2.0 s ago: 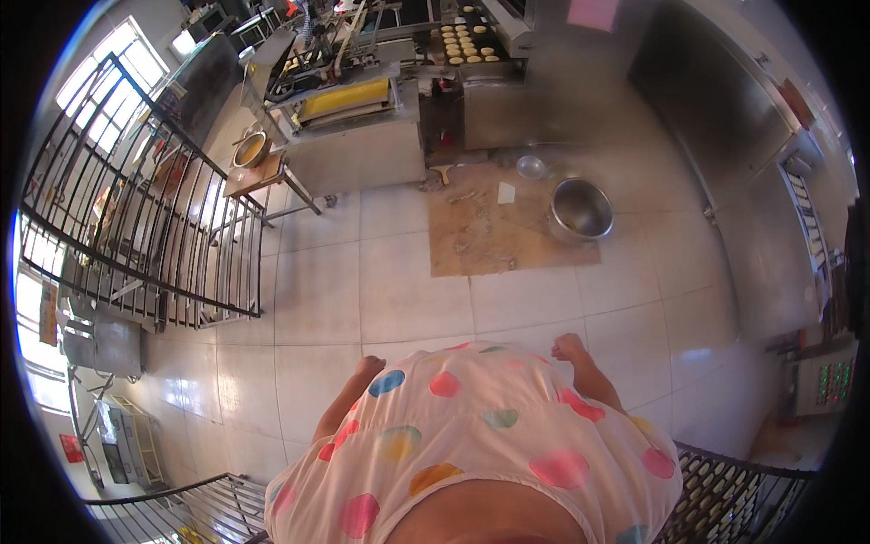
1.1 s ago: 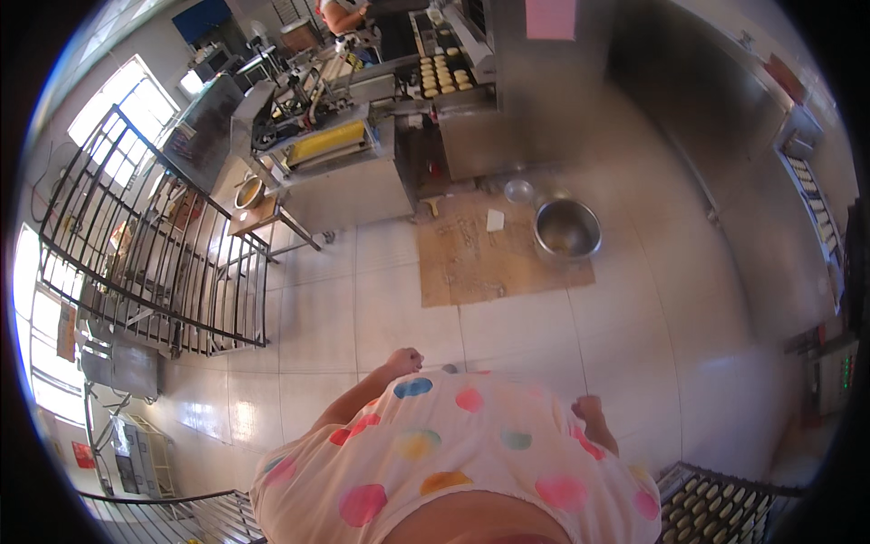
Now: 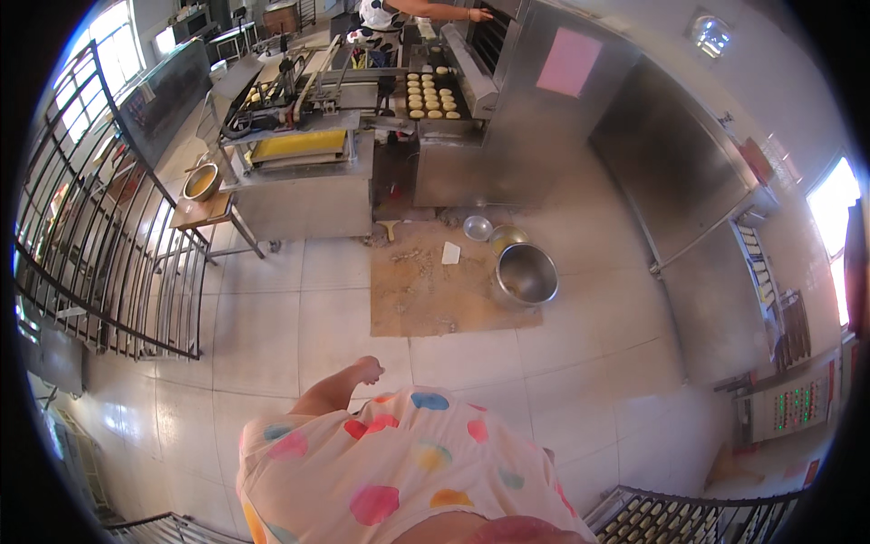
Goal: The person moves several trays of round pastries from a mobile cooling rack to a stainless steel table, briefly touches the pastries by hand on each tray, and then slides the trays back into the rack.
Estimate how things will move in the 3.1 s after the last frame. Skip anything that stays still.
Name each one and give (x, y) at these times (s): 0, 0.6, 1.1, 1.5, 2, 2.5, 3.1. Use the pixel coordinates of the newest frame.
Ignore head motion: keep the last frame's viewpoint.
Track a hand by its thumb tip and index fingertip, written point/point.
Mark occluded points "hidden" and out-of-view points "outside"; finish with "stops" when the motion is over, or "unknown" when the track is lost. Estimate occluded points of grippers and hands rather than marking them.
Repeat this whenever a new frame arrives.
left hand: (385, 369)/(378, 379) (395, 367)/(388, 375) (394, 382)/(385, 390) (439, 359)/(438, 355) (576, 384)/(577, 378) (580, 356)/(581, 344) (670, 288)/(672, 278)
right hand: (524, 454)/(526, 456) (532, 450)/(529, 448) (522, 480)/(520, 481) (523, 476)/(521, 474) (566, 463)/(564, 463) (594, 434)/(591, 435) (614, 421)/(612, 421)

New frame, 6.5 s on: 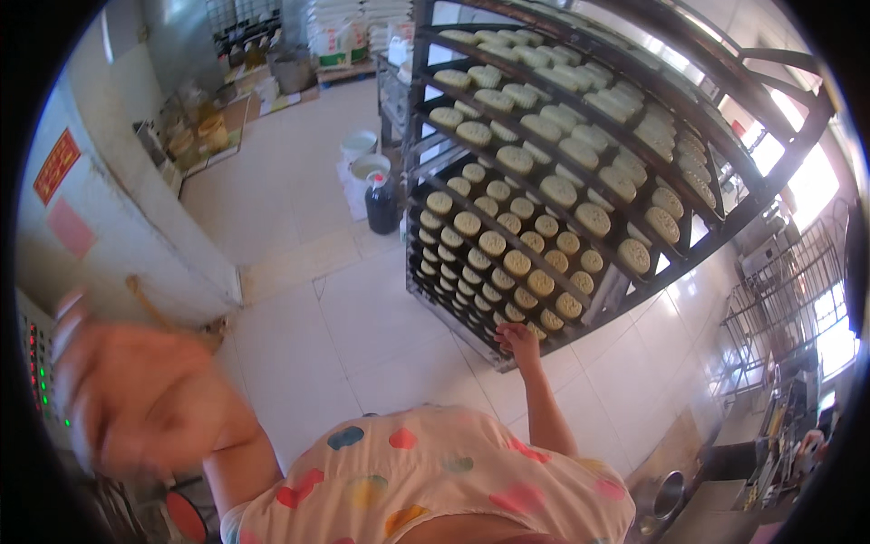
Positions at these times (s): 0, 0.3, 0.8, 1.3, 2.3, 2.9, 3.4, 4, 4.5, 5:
dark baking tray of round pastries: hidden (622, 5) (622, 5) (604, 44) (442, 272) (392, 447) outside outside outside outside
left hand: (126, 421)/(86, 353) (391, 158)/(395, 159) outside outside (362, 74)/(396, 85) (430, 173)/(446, 208) (484, 189)/(508, 248) (572, 254)/(594, 325) (505, 248)/(494, 311) (544, 243)/(550, 310)
right hand: (507, 331)/(503, 328) (572, 274)/(571, 263) (745, 82)/(742, 102) (752, 63)/(744, 61) (341, 526)/(412, 531) (104, 425)/(126, 490) (135, 492)/(158, 535) outside outside outside

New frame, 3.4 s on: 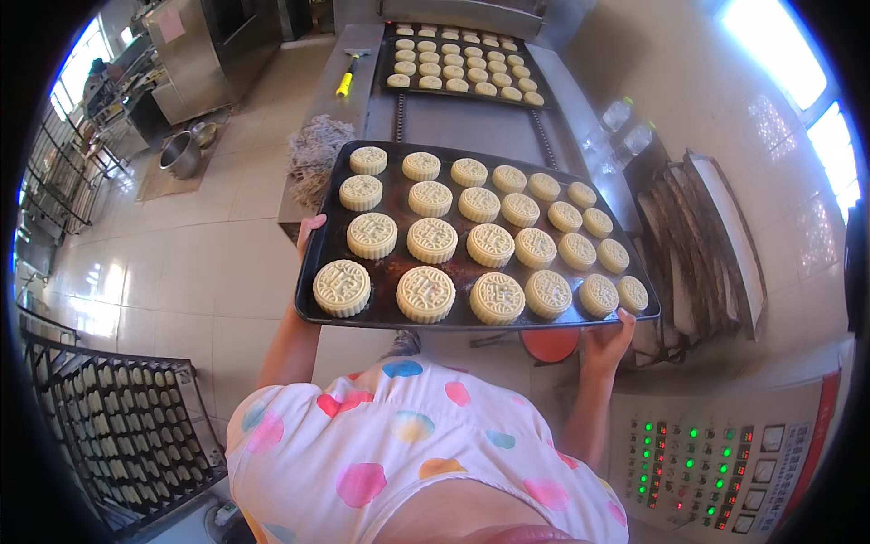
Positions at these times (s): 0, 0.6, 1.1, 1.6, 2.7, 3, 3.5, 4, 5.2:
dark baking tray of round pastries: (476, 228) (487, 222) (474, 221) (472, 200) (468, 204) (449, 186) stops
left hand: (324, 213)/(357, 201) (348, 179)/(375, 175) (314, 244)/(350, 252) (317, 212)/(349, 214) (342, 210)/(341, 221) (314, 201)/(307, 183) (298, 188)/(287, 170) (295, 185)/(286, 168) unknown
right hand: (623, 315)/(619, 296) (619, 275)/(610, 270) (587, 280)/(585, 277) (582, 258)/(570, 249) (552, 264)/(542, 272) (507, 201)/(508, 193) (448, 200)/(455, 178) (441, 193)/(447, 176) (467, 169)/(463, 151)

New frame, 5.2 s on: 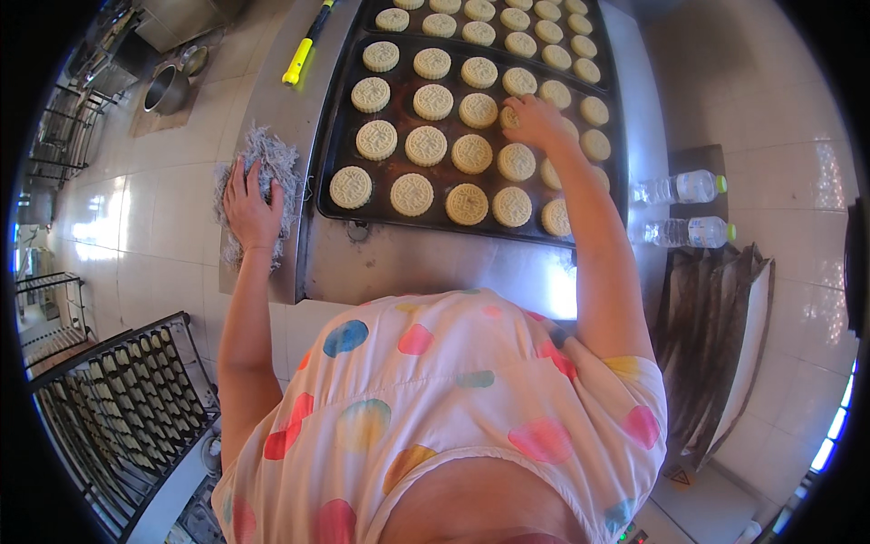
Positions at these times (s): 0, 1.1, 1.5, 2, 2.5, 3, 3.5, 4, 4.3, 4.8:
right hand: (509, 133)/(510, 102) (525, 182)/(536, 168) (493, 250)/(496, 236) (479, 287)/(478, 277) (471, 285)/(470, 277) (467, 289)/(467, 277) (394, 356)/(394, 340) (230, 423)/(226, 413) (181, 381)/(181, 373) (74, 382)/(70, 377)

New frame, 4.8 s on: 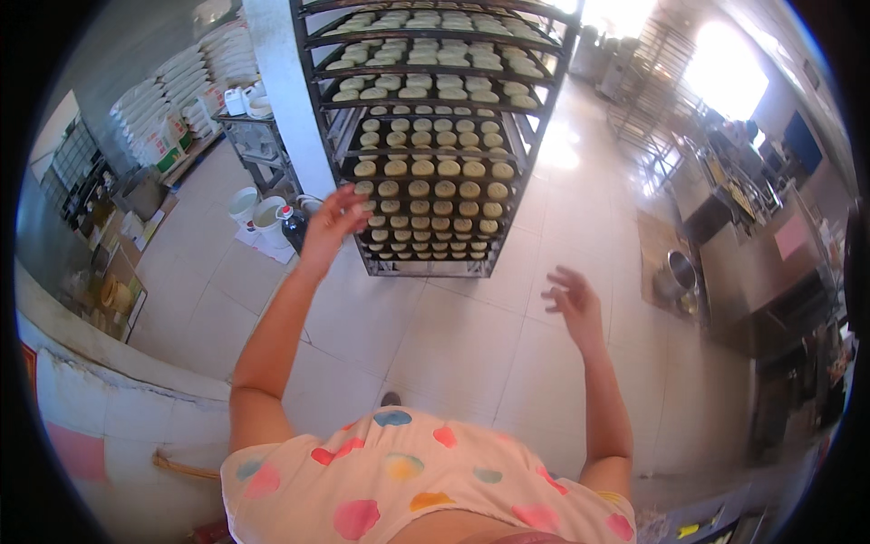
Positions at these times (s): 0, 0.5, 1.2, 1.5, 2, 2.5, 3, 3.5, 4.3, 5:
dark baking tray of round pastries: (435, 4) (435, 4) outside (428, 3) (454, 226) (497, 496) (441, 532) (422, 533) (396, 496) (387, 483)
left hand: (356, 207)/(354, 188) (334, 5)/(343, 13) outside (259, 12)/(293, 4) (330, 136)/(347, 145) (471, 347)/(482, 373) (484, 403)/(489, 430) (437, 428)/(450, 424) (387, 363)/(390, 377) (390, 360)/(397, 368)
right hand: (557, 288)/(559, 269) (538, 21)/(536, 29) outside (555, 7)/(554, 6) (527, 382)/(548, 365) outside outside outside (295, 525)/(316, 522) outside

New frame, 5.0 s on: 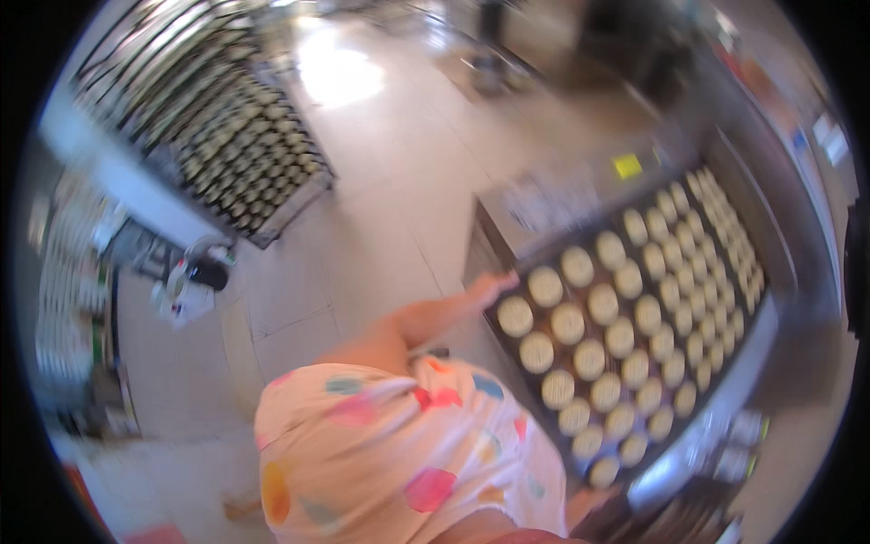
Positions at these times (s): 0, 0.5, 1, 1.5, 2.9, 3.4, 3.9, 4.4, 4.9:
dark baking tray of round pastries: (594, 360) (602, 346) (604, 341) (603, 341) (599, 331) (597, 328) (594, 320) (589, 314) (590, 301)
left hand: (514, 278)/(515, 283) (508, 263)/(502, 271) (512, 248)/(497, 257) (512, 243)/(489, 256) (510, 238)/(491, 252) (509, 234)/(487, 249) (508, 231)/(489, 246) (509, 235)/(491, 251) (509, 224)/(491, 239)
right hand: (624, 471)/(618, 468) (617, 486)/(596, 483) (621, 473)/(602, 475) (622, 470)/(602, 475) (568, 412)/(594, 397) (568, 400)/(598, 392) (561, 365)/(581, 358) (545, 383)/(566, 372) (618, 243)/(642, 246)

